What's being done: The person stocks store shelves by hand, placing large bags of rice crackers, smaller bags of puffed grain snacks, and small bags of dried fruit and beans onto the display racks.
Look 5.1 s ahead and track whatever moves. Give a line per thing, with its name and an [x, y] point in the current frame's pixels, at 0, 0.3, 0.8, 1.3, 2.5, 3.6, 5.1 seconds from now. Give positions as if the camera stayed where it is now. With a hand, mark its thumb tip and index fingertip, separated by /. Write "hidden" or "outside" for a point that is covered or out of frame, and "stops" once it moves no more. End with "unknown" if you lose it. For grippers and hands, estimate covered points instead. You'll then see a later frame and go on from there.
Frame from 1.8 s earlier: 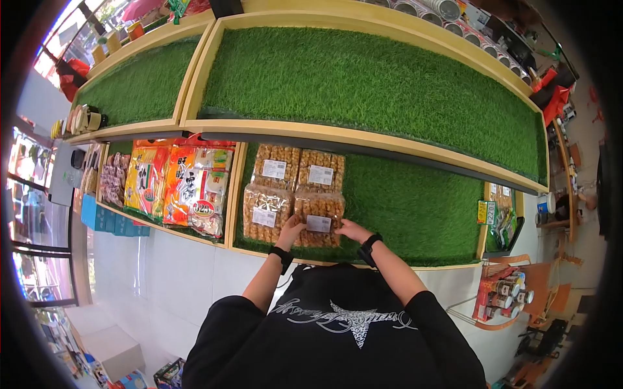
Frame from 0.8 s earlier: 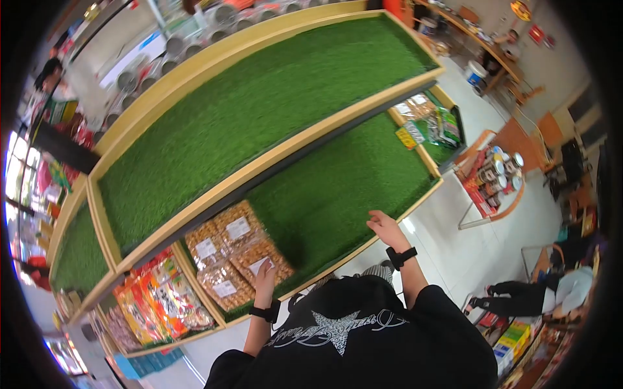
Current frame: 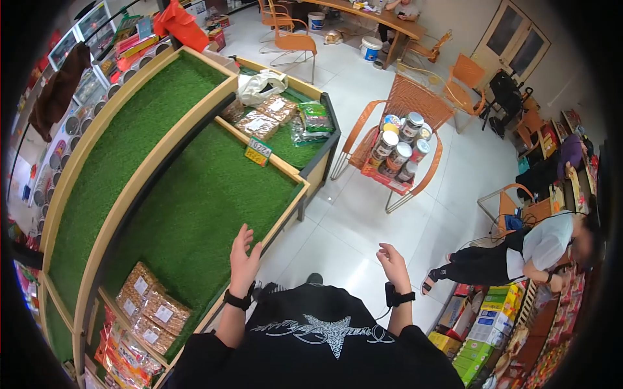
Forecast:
clear pack of golden puffed grain snacks: [277, 108] [277, 108] [277, 108] [277, 108] [276, 109] [273, 104] [263, 334]
left hand: [257, 245]/[243, 226] [299, 226]/[293, 207] [294, 161]/[290, 149] [269, 146]/[264, 139] [284, 120]/[279, 125] [270, 119]/[278, 125] [306, 330]/[294, 340]
right hand: [379, 255]/[382, 245] [393, 256]/[395, 249] [389, 187]/[391, 182] [345, 145]/[347, 141] [295, 108]/[296, 109] [292, 96]/[296, 98] [258, 300]/[245, 306]

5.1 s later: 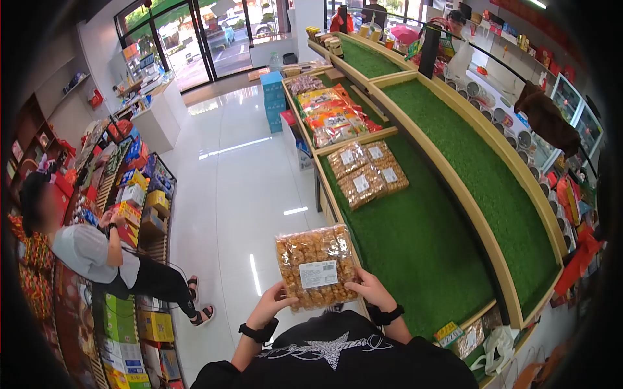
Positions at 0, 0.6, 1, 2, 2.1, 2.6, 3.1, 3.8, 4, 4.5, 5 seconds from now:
clear pack of golden puffed grain snacks: [316, 267] [366, 217] [404, 204] stops
left hand: [296, 300]/[293, 283] [341, 237]/[335, 226] [381, 202]/[382, 199] [398, 193]/[394, 193] [400, 196]/[396, 195] [400, 203]/[402, 200] [394, 202]/[394, 206] [385, 232]/[390, 236] [386, 258]/[393, 261] [383, 341]/[393, 346] [427, 361]/[434, 365]
right hand: [347, 285]/[347, 270] [386, 241]/[392, 231] [408, 234]/[416, 231] [397, 226]/[408, 228] [394, 228]/[404, 230] [392, 220]/[402, 221] [396, 231]/[396, 235] [374, 302]/[377, 306] [358, 346]/[362, 349] outside outside

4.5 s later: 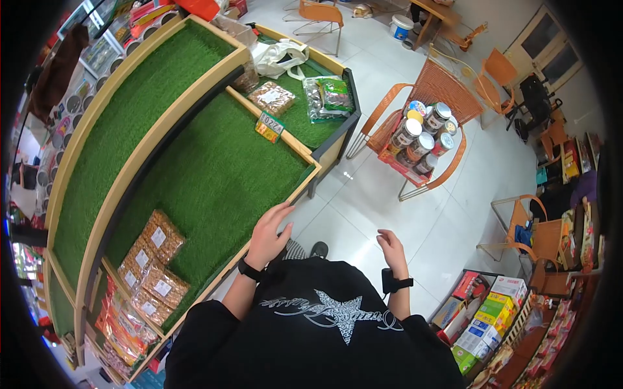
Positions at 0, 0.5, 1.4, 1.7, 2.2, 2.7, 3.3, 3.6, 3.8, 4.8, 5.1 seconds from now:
clear pack of golden puffed grain snacks: [272, 98] [272, 98] [272, 98] [272, 98] [269, 97] [279, 82] [290, 162] [327, 267] [339, 302] [210, 330] [180, 308]
left hand: [291, 225]/[293, 210] [297, 157]/[300, 146] [276, 105]/[272, 101] [279, 83]/[275, 86] [282, 103]/[268, 114] [289, 93]/[276, 103] [298, 183]/[286, 188] [352, 288]/[329, 299] [365, 313]/[346, 325] [234, 351]/[223, 352] [194, 334]/[184, 333]
right hand: [379, 238]/[379, 232] [388, 191]/[388, 186] [320, 88]/[318, 88] [297, 71]/[297, 73] [289, 99]/[290, 101] [295, 77]/[298, 83] [322, 134]/[308, 127] [340, 228]/[312, 225] [336, 267]/[309, 268] [207, 300]/[193, 300] [185, 283]/[175, 278]

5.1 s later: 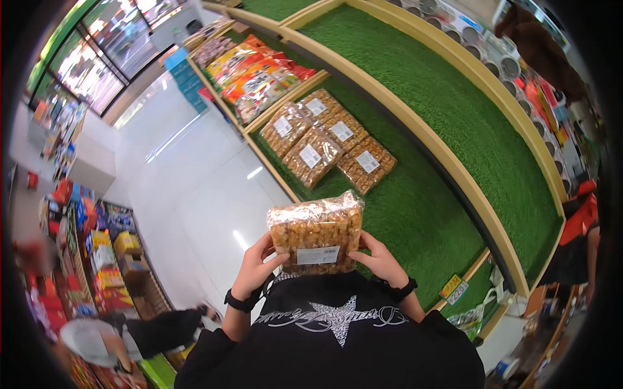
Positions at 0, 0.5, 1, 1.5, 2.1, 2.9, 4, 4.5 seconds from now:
clear pack of golden puffed grain snacks: [315, 234] [337, 183] [341, 192] stops
left hand: [287, 257]/[281, 231] [316, 181]/[321, 158] [330, 187]/[330, 170] [329, 182]/[330, 170] [333, 190]/[336, 169] [378, 336]/[387, 335] [450, 338]/[454, 337] [466, 342]/[467, 340]
right hand: [350, 256]/[351, 232] [352, 210]/[365, 197] [348, 202]/[360, 210] [345, 199]/[363, 201] [356, 251]/[363, 251] outside outside/[411, 388] [455, 364]/[455, 363]

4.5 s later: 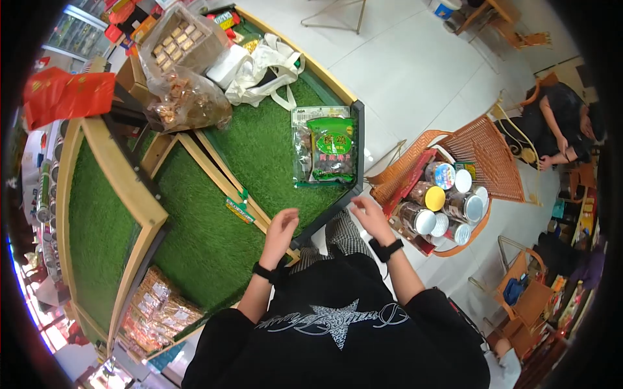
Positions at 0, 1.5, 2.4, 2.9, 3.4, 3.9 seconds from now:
green bag of dried fruit: [332, 149] [305, 185] [212, 278] [189, 288] [181, 278] [182, 279]
left hand: [296, 220]/[297, 211] [297, 194]/[295, 185] [208, 291]/[209, 281] [186, 298]/[184, 288] [195, 292]/[184, 289] [202, 305]/[203, 298]
right hand: [353, 209]/[355, 200] [319, 171]/[312, 173] [219, 277]/[222, 276] [191, 285]/[191, 280] [189, 291]/[192, 277] [225, 255]/[226, 252]

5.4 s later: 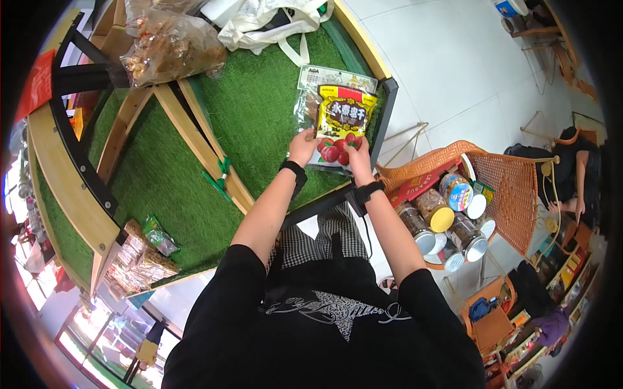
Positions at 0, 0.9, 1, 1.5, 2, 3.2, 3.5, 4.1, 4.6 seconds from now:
yellow bag of dried plums: [342, 124] [318, 142] [313, 145] [236, 217] [177, 256] [177, 223] stops
clear snack bag with green trim: [317, 102] [317, 102] [317, 102] [317, 102] [317, 102] [317, 102] [317, 102] [317, 102] [328, 121]
left hand: [319, 141]/[316, 133] [297, 165]/[292, 146] [294, 172]/[289, 152] [221, 251]/[209, 228] [173, 279]/[167, 264] [185, 255]/[176, 246] [203, 256]/[205, 247] [277, 203]/[283, 190] [289, 138]/[286, 133]
right hand: [346, 146]/[355, 137] [333, 151]/[332, 152] [331, 157]/[328, 156] [262, 224]/[262, 224] [182, 259]/[183, 255] [187, 233]/[194, 224] [206, 226]/[210, 221] [340, 173]/[335, 171] [347, 142]/[355, 135]

